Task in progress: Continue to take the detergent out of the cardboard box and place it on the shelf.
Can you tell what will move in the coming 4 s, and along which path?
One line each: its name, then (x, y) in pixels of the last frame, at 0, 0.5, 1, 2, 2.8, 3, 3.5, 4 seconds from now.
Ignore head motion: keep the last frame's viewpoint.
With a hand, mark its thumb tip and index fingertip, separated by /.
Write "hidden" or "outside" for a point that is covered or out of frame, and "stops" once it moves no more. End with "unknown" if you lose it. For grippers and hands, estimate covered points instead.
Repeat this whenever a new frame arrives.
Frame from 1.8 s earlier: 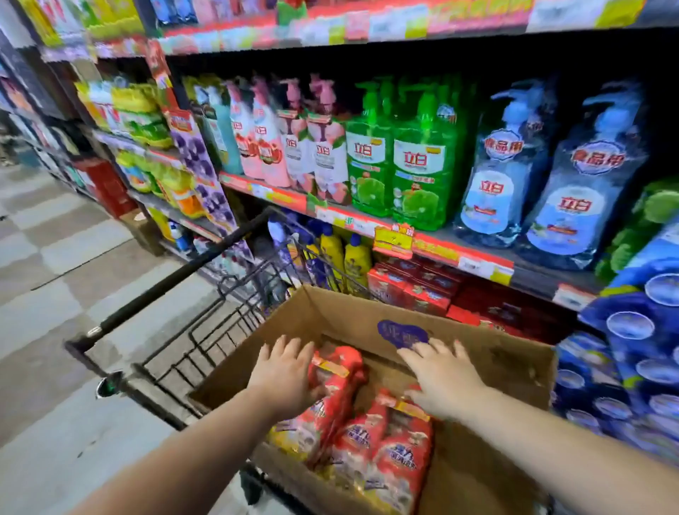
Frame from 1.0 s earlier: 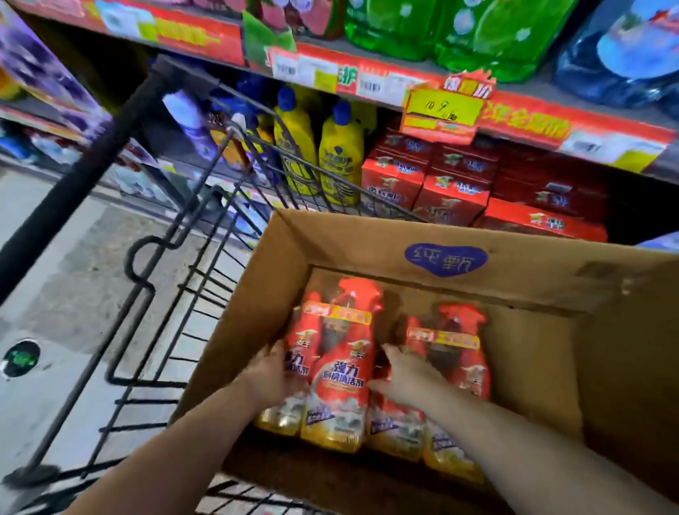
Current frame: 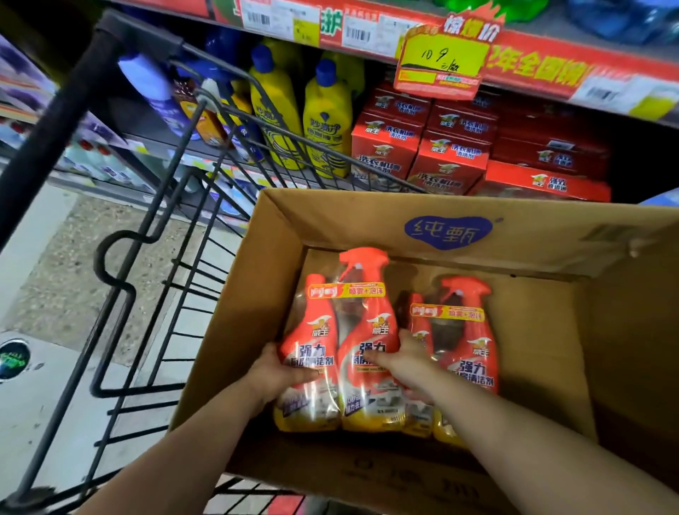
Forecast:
red kitchen cleaner twin pack: (339, 348) (386, 314) outside hidden hidden hidden hidden hidden
left hand: (319, 378)/(286, 351) (358, 359)/(323, 313) outside unknown
right hand: (360, 352)/(379, 337) (416, 336)/(442, 308) outside unknown

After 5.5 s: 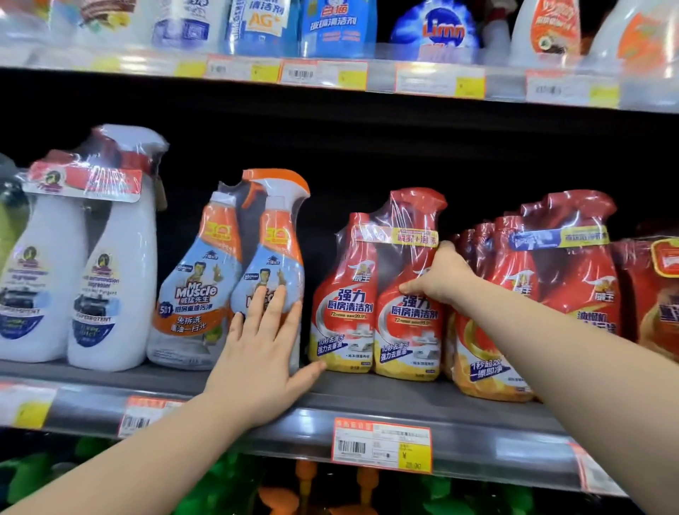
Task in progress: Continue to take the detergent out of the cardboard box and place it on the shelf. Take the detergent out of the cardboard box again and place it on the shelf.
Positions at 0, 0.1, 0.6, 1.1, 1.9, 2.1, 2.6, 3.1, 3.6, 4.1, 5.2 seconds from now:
left hand: (325, 359)/(300, 292) (323, 361)/(300, 292) (325, 361)/(301, 291) (322, 358)/(297, 295) outside outside unknown
right hand: (398, 288)/(434, 254) (397, 288)/(433, 252) (396, 289)/(438, 247) (409, 322)/(415, 280) outside/(140, 468) outside unknown

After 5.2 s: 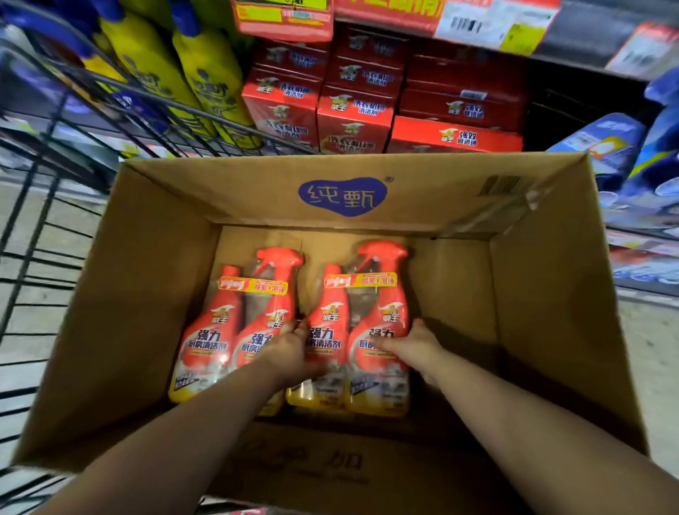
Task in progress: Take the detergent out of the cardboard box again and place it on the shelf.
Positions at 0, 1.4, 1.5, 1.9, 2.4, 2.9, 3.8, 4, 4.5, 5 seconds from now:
red kitchen cleaner twin pack: (350, 334) (435, 253) (492, 261) outside hidden hidden hidden hidden hidden hidden
left hand: (332, 362)/(307, 312) (394, 310)/(338, 254) (417, 303)/(381, 256) outside unknown
right hand: (366, 342)/(391, 330) (482, 285)/(490, 251) (552, 300)/(551, 260) outside unknown

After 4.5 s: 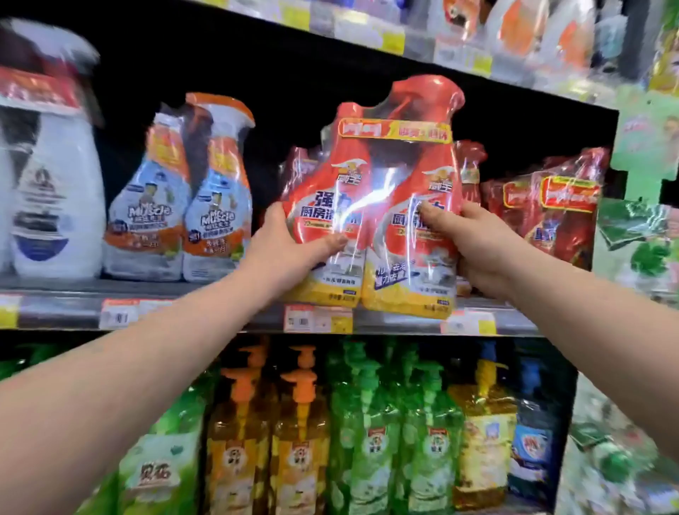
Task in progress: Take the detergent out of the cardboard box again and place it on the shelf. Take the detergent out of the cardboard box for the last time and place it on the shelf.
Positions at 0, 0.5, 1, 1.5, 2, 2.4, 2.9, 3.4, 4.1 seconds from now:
red kitchen cleaner twin pack: (373, 207) (325, 208) (330, 215) (329, 216) (324, 215) (325, 215) (330, 214) (330, 214) hidden
left hand: (345, 232)/(301, 209) (312, 243)/(273, 218) (308, 264)/(279, 187) (300, 266)/(262, 206) (272, 265)/(246, 219) (272, 266)/(248, 221) (266, 273)/(240, 238) (188, 343)/(134, 297) unknown
right hand: (417, 209)/(414, 208) (362, 219)/(368, 209) (358, 264)/(391, 193) (344, 229)/(384, 150) (342, 229)/(370, 151) (343, 232)/(367, 155) (353, 247)/(362, 195) (250, 313)/(246, 254) unknown

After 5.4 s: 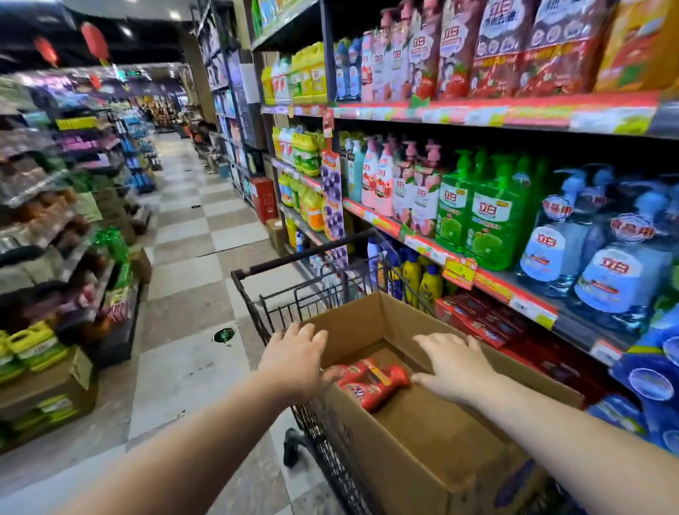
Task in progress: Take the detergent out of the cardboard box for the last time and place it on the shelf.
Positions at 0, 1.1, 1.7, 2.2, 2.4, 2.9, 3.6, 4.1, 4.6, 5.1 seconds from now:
red kitchen cleaner twin pack: (355, 384) (355, 384) (350, 383) (360, 397) (361, 397) (376, 380) (420, 332) (527, 455) hidden hidden
left hand: (344, 365)/(327, 324) (351, 358)/(356, 346) (342, 381)/(355, 366) (349, 392)/(350, 376) (351, 392)/(346, 377) (362, 373)/(362, 375) (405, 330)/(406, 322) (499, 433)/(500, 393) unknown
right hand: (407, 371)/(410, 330) (378, 392)/(391, 387) (354, 390)/(368, 401) (366, 405)/(377, 418) (367, 404)/(378, 416) (381, 390)/(399, 400) (431, 344)/(454, 348) (555, 514)/outside unknown

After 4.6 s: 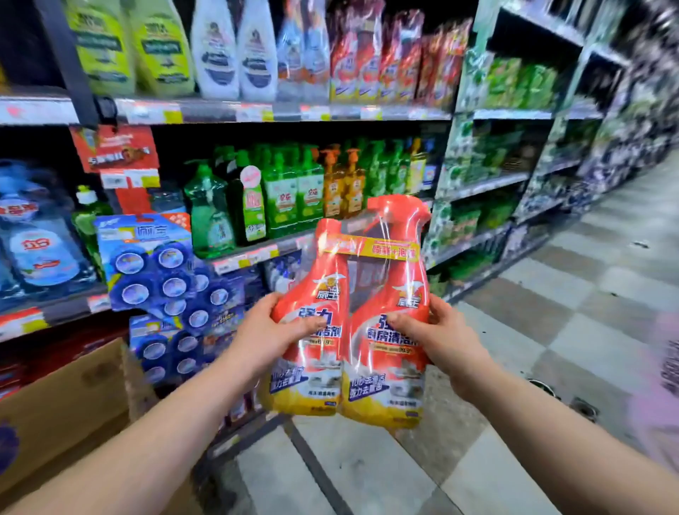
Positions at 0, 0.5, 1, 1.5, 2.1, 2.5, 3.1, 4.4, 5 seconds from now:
red kitchen cleaner twin pack: (349, 316) (460, 235) (480, 184) (459, 147) (393, 55) (377, 41) (367, 58) stops
left hand: (334, 327)/(304, 305) (444, 237)/(421, 224) (474, 181)/(447, 178) (447, 149)/(431, 146) (386, 53)/(363, 49) (370, 45)/(352, 36) (364, 63)/(337, 50) (403, 41)/(396, 3) (391, 49)/(389, 23)
right hand: (383, 318)/(395, 301) (488, 237)/(498, 228) (500, 183)/(505, 177) (470, 144)/(469, 141) (407, 50)/(405, 44) (390, 43)/(390, 32) (379, 67)/(383, 52) (408, 40)/(411, 33) (411, 30)/(416, 31)

